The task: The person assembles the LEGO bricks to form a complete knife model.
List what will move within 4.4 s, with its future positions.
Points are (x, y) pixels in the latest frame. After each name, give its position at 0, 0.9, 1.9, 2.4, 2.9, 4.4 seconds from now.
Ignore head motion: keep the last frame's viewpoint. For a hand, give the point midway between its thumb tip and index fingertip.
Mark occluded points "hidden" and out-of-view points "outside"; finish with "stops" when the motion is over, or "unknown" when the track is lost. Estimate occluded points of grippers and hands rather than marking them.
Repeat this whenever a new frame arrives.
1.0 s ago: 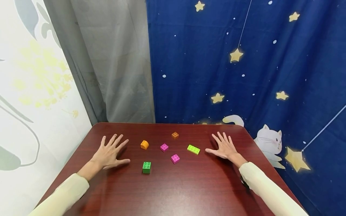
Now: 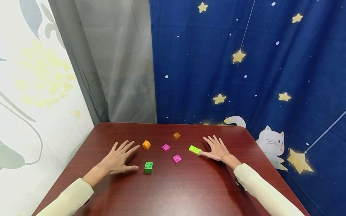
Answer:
long lime green brick: (195, 150) (195, 150) (196, 149) (196, 150) (195, 150) (182, 149)
left hand: (135, 157) (141, 163) (145, 167) stops
right hand: (199, 145) (193, 147) (191, 148) (191, 149) (191, 151) (177, 150)

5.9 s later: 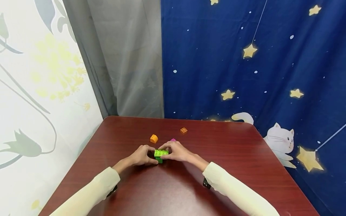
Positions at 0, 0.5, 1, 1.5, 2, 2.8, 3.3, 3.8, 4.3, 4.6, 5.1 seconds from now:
right hand: (156, 155) (153, 155) (153, 155) (154, 155) (154, 155) (154, 156) (155, 154) (156, 152) (156, 153) (159, 153) (167, 151)

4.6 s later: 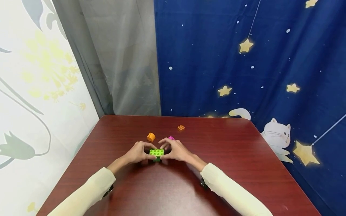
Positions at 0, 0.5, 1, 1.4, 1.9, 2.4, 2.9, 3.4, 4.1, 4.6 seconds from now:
pink square brick: (182, 150) (182, 150) (182, 150) (182, 150) (182, 151) (182, 151) (182, 150) (181, 148) (174, 147) (167, 147)
right hand: (156, 151) (164, 150) (173, 147) (177, 148) (178, 150) (177, 150) (178, 149) (175, 148) (169, 148) (161, 148)

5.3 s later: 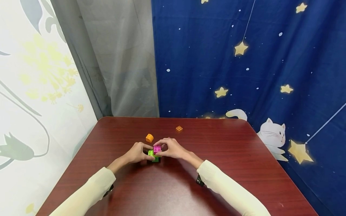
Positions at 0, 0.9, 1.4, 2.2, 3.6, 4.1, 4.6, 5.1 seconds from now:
right hand: (152, 151) (149, 152) (150, 153) (150, 153) (151, 151) (156, 147) (166, 140) (166, 139)

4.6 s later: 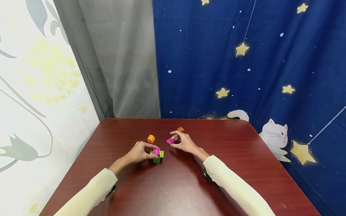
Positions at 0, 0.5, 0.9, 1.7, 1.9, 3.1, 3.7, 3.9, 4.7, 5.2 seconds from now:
pink square brick: (170, 141) (170, 141) (170, 141) (170, 142) (171, 143) (169, 144) (163, 145) (161, 146) (156, 148) (156, 150)
right hand: (167, 140) (168, 140) (167, 140) (166, 142) (167, 143) (164, 145) (158, 147) (156, 148) (151, 150) (151, 151)

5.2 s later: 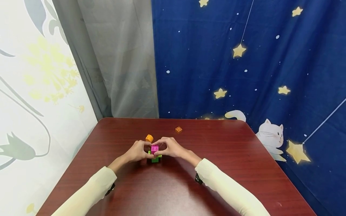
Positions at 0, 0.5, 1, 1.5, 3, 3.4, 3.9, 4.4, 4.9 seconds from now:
right hand: (150, 150) (150, 151) (150, 151) (151, 148) (156, 145) (164, 139) (171, 132) (176, 130) (177, 128)

